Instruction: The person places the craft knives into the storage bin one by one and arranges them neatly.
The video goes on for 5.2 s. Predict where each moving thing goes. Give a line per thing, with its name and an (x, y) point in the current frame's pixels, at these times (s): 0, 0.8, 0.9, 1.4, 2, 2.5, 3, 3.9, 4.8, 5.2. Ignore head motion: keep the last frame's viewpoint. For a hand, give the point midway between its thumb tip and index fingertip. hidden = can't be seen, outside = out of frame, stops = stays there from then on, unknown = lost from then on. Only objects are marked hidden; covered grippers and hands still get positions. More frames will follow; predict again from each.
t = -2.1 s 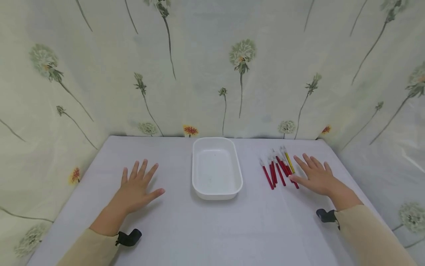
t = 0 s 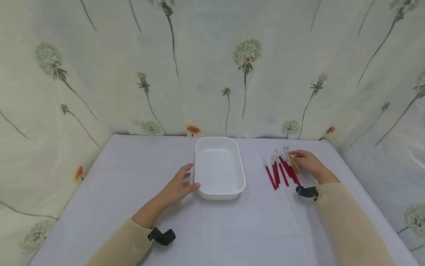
yellow craft knife: (292, 161) (293, 162) (293, 162) (293, 161) (294, 162) (293, 159) (284, 153) (245, 153) (217, 160) (212, 162)
right hand: (296, 155) (296, 158) (296, 158) (297, 158) (298, 158) (296, 154) (287, 147) (250, 148) (224, 156) (219, 157)

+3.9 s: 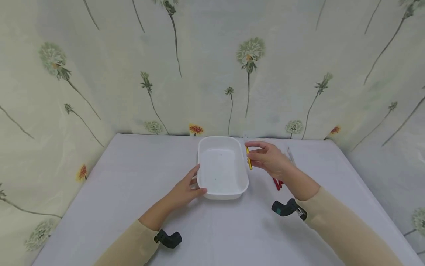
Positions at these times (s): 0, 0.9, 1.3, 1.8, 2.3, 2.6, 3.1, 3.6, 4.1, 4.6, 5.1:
yellow craft knife: (248, 154) (220, 160) (215, 162) (212, 164) (210, 166) (209, 167) (208, 168) stops
right hand: (253, 148) (227, 156) (221, 157) (219, 159) (216, 163) (215, 163) (214, 163) (215, 163) (218, 160) (222, 156) (236, 154)

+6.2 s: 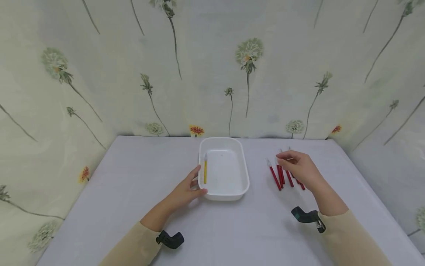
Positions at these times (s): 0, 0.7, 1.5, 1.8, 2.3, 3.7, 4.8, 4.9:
silver craft knife: (295, 161) (295, 161) (295, 161) (294, 161) (296, 162) (298, 160) (279, 151) (275, 151)
right hand: (283, 157) (300, 157) (299, 155) (299, 157) (300, 159) (302, 156) (284, 147) (281, 146)

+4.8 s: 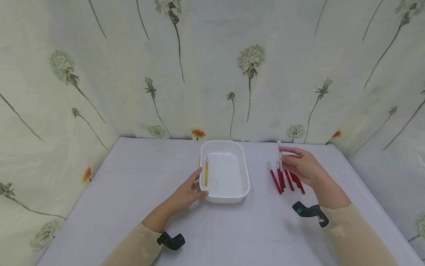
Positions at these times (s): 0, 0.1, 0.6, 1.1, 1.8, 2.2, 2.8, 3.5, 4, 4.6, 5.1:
silver craft knife: (280, 154) (276, 154) (260, 155) (240, 156) (222, 161) (218, 164) (213, 168) (212, 170) stops
right hand: (285, 151) (282, 150) (266, 151) (248, 153) (229, 158) (224, 161) (220, 165) stops

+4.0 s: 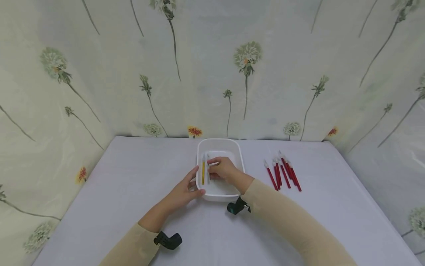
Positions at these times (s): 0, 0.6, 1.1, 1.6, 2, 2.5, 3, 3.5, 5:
right hand: (215, 165) (216, 165) (217, 166) (219, 161) (221, 159) (231, 157) (246, 154) (269, 154) (297, 171)

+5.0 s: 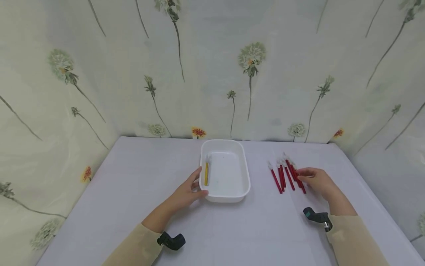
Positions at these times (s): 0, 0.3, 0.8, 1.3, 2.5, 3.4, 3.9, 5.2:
red craft knife: (300, 181) (300, 181) (302, 181) (303, 181) (305, 176) (291, 166) (273, 160) (235, 164)
right hand: (302, 173) (301, 174) (303, 174) (305, 174) (307, 169) (294, 159) (277, 156) (241, 158)

